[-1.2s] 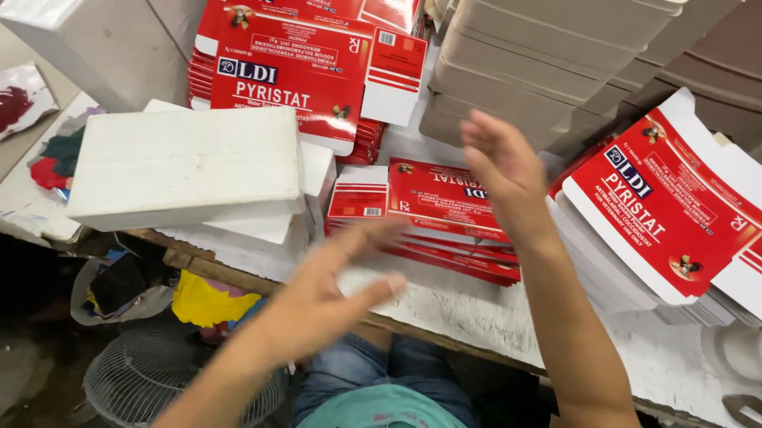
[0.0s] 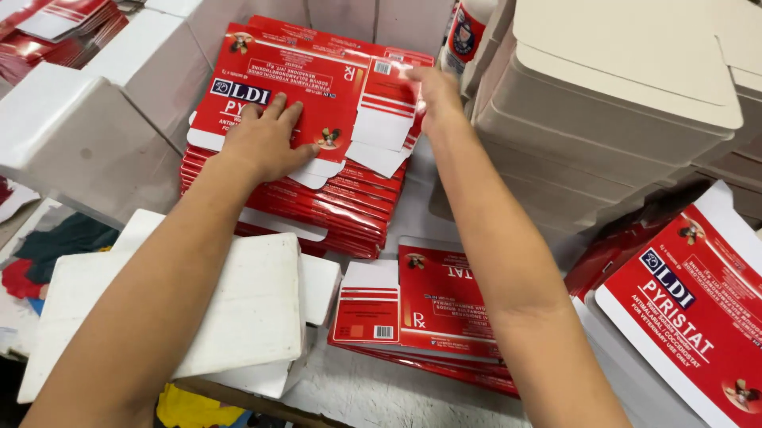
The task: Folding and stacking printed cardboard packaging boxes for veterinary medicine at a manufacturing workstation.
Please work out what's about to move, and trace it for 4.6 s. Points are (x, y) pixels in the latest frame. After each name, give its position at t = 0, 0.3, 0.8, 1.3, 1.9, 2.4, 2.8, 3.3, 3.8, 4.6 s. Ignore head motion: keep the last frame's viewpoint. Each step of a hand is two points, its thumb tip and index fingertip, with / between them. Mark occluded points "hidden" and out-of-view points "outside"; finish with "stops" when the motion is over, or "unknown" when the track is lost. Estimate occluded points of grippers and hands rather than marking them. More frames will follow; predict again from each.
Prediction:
bundle of flat red Pyristat cartons: (316, 101) (309, 99) (305, 97) (441, 56) (494, 233) outside outside outside outside outside
left hand: (315, 150)/(295, 99) (319, 147)/(297, 96) (318, 142)/(297, 97) (327, 46)/outside (425, 216)/(340, 110) outside/(354, 388) outside/(450, 377) outside outside outside/(361, 422)
right hand: (408, 70)/(406, 69) (411, 58)/(438, 46) (388, 71)/(399, 57) (563, 6)/outside (588, 158)/outside outside (600, 426)/(625, 394) outside/(574, 406) outside outside

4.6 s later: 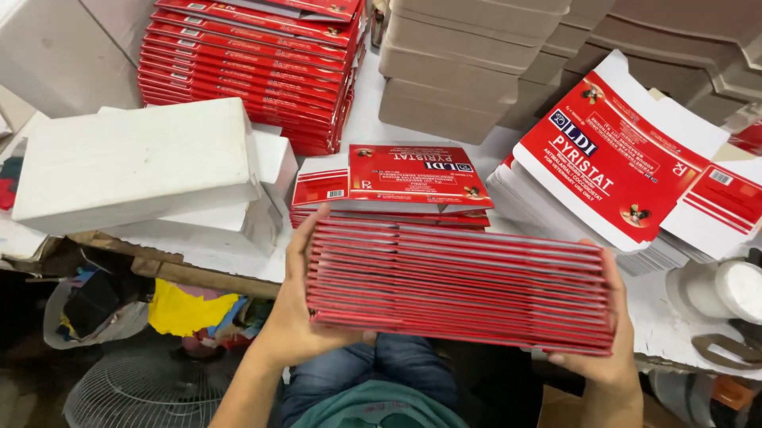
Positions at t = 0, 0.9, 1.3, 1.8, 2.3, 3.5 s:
bundle of flat red Pyristat cartons: (458, 285) (451, 317) (453, 321) (458, 334) (448, 340) (451, 337)
left hand: (377, 340)/(319, 209) (369, 355)/(311, 236) (368, 356)/(312, 246) (371, 366)/(318, 265) (369, 355)/(313, 265) (360, 364)/(314, 281)
right hand: (553, 354)/(603, 250) (546, 386)/(602, 282) (544, 388)/(603, 294) (547, 385)/(610, 304) (538, 392)/(599, 304) (534, 392)/(605, 313)

